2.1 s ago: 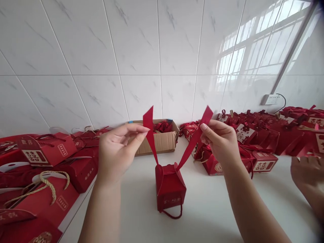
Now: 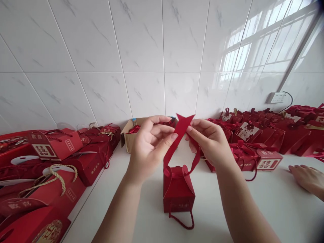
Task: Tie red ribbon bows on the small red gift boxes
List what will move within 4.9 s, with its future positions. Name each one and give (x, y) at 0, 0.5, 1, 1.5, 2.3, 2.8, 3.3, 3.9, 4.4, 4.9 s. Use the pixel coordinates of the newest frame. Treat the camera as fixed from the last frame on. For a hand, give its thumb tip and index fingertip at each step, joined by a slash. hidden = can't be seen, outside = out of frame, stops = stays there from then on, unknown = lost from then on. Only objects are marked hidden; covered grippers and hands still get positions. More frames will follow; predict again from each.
small red gift box with cord handle: (178, 192) (178, 192) (178, 192) (178, 192) (182, 195) (181, 194) (182, 195) (184, 199) (183, 196) (183, 199)
red satin ribbon: (181, 135) (174, 145) (169, 152) (177, 178) (180, 180) (180, 180) (182, 181) (189, 176) (183, 176) (179, 175)
left hand: (176, 134)/(169, 122) (176, 138)/(171, 127) (173, 135)/(177, 133) (126, 176)/(133, 172) (175, 183)/(167, 177) (175, 185)/(162, 182) (175, 185)/(163, 184) (188, 169)/(183, 169) (174, 173)/(165, 173) (173, 177)/(167, 179)
right hand: (188, 128)/(186, 130) (182, 134)/(173, 136) (185, 145)/(174, 146) (235, 175)/(240, 185) (188, 172)/(194, 180) (187, 172)/(202, 182) (199, 182)/(207, 191) (188, 174)/(184, 168) (185, 173)/(183, 178) (183, 173)/(183, 179)

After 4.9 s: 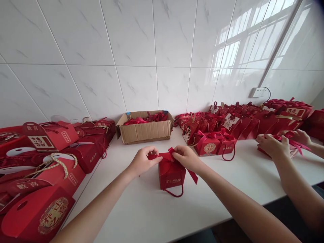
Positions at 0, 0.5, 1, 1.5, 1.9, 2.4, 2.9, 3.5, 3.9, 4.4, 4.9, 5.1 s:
small red gift box with cord handle: (172, 173) (168, 173) (169, 173) (169, 173) (170, 172) (170, 175) (168, 173) (166, 174) stops
red satin ribbon: (169, 156) (167, 148) (168, 154) (169, 155) (168, 156) (168, 156) (168, 156) (170, 160) stops
left hand: (163, 157)/(159, 159) (169, 144)/(169, 145) (166, 155)/(164, 151) (169, 156)/(167, 160) (166, 158)/(166, 160) (163, 158)/(168, 162) (167, 156)/(165, 156) (167, 158)/(169, 159) (165, 159)/(169, 160) (166, 160)/(170, 155) (167, 156)/(168, 156) (167, 159)/(167, 159)
right hand: (172, 154)/(173, 159) (169, 156)/(170, 164) (172, 155)/(171, 162) (172, 156)/(172, 153) (170, 161)/(165, 157) (170, 159)/(170, 164) (169, 155)/(167, 162) (176, 159)/(170, 152) (175, 155)/(173, 151) (173, 165)/(172, 167) (175, 161)/(174, 160) (175, 159)/(173, 160)

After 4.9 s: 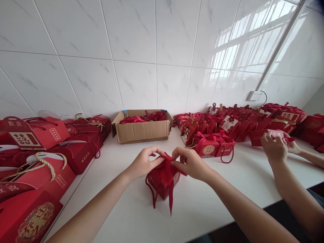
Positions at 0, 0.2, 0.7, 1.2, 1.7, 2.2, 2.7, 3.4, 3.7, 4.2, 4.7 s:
red satin ribbon: (168, 164) (167, 163) (166, 159) (164, 157) (162, 158) (164, 157) (164, 156) (164, 156) (165, 157) (167, 158) (171, 165)
left hand: (166, 158)/(167, 158) (166, 161)/(166, 162) (165, 158)/(162, 158) (165, 157)/(159, 156) (164, 158)/(159, 156) (165, 160)/(162, 152) (163, 158)/(164, 153) (161, 157)/(162, 154) (165, 160)/(166, 159) (165, 159)/(168, 161) (164, 163)/(167, 165)
right hand: (174, 163)/(173, 163) (174, 162)/(173, 162) (172, 160)/(170, 160) (169, 161)/(168, 159) (169, 159)/(166, 158) (170, 161)/(166, 159) (170, 159)/(163, 160) (167, 159)/(164, 163) (165, 158)/(165, 163) (169, 158)/(166, 163) (178, 166)/(176, 165)

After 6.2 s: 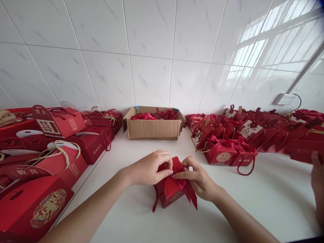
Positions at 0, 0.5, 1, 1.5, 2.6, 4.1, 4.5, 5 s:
small red gift box with cord handle: (171, 187) (174, 192) (174, 191) (176, 189) (179, 187) stops
red satin ribbon: (179, 177) (182, 184) (182, 178) (182, 172) stops
left hand: (172, 171)/(169, 175) (176, 174)/(166, 177) (179, 170)/(170, 177) (183, 166)/(171, 173) (184, 167)/(182, 170) (187, 173)/(184, 173) (187, 173)/(183, 174) (186, 170)/(179, 176)
right hand: (188, 172)/(171, 178) (188, 174)/(173, 182) (190, 172)/(175, 181) (189, 163)/(186, 163) (192, 162)/(192, 162) (193, 172)/(189, 167) (190, 175)/(191, 172) (188, 164)/(197, 172)

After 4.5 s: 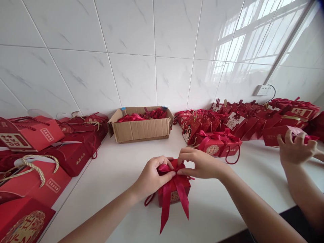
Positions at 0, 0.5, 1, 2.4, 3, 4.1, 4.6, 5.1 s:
small red gift box with cord handle: (174, 186) (174, 187) (175, 187) (171, 186) (171, 173) (209, 149) stops
red satin ribbon: (175, 174) (175, 172) (177, 171) (175, 171) (172, 157) (213, 140) stops
small red gift box with gold emblem: (22, 222) (22, 222) (22, 222) (22, 222) (22, 222) (22, 222) (83, 219) (117, 217)
left hand: (177, 172)/(173, 174) (176, 170)/(169, 177) (176, 170)/(169, 177) (174, 171)/(170, 173) (170, 184)/(169, 159) (138, 184)/(134, 161) unknown
right hand: (180, 174)/(181, 170) (177, 163)/(187, 170) (180, 156)/(190, 163) (178, 166)/(185, 172) (185, 163)/(181, 147) (179, 166)/(173, 152) (177, 173)/(171, 159) (178, 169)/(174, 155)

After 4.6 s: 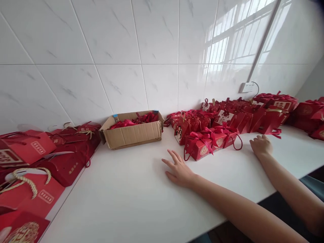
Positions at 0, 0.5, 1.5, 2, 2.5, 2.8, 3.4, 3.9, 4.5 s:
small red gift box with gold emblem: (70, 223) (106, 219) (141, 145) (141, 145) (147, 148) (142, 151) stops
red satin ribbon: hidden hidden (118, 138) (169, 157) (177, 168) (177, 171) stops
right hand: (168, 173)/(163, 160) (169, 169)/(165, 157) (135, 163)/(129, 121) (161, 136)/(164, 143) (162, 128)/(169, 135) (158, 136)/(165, 141) (156, 136)/(161, 141) (155, 139)/(159, 144) (157, 138)/(156, 137)

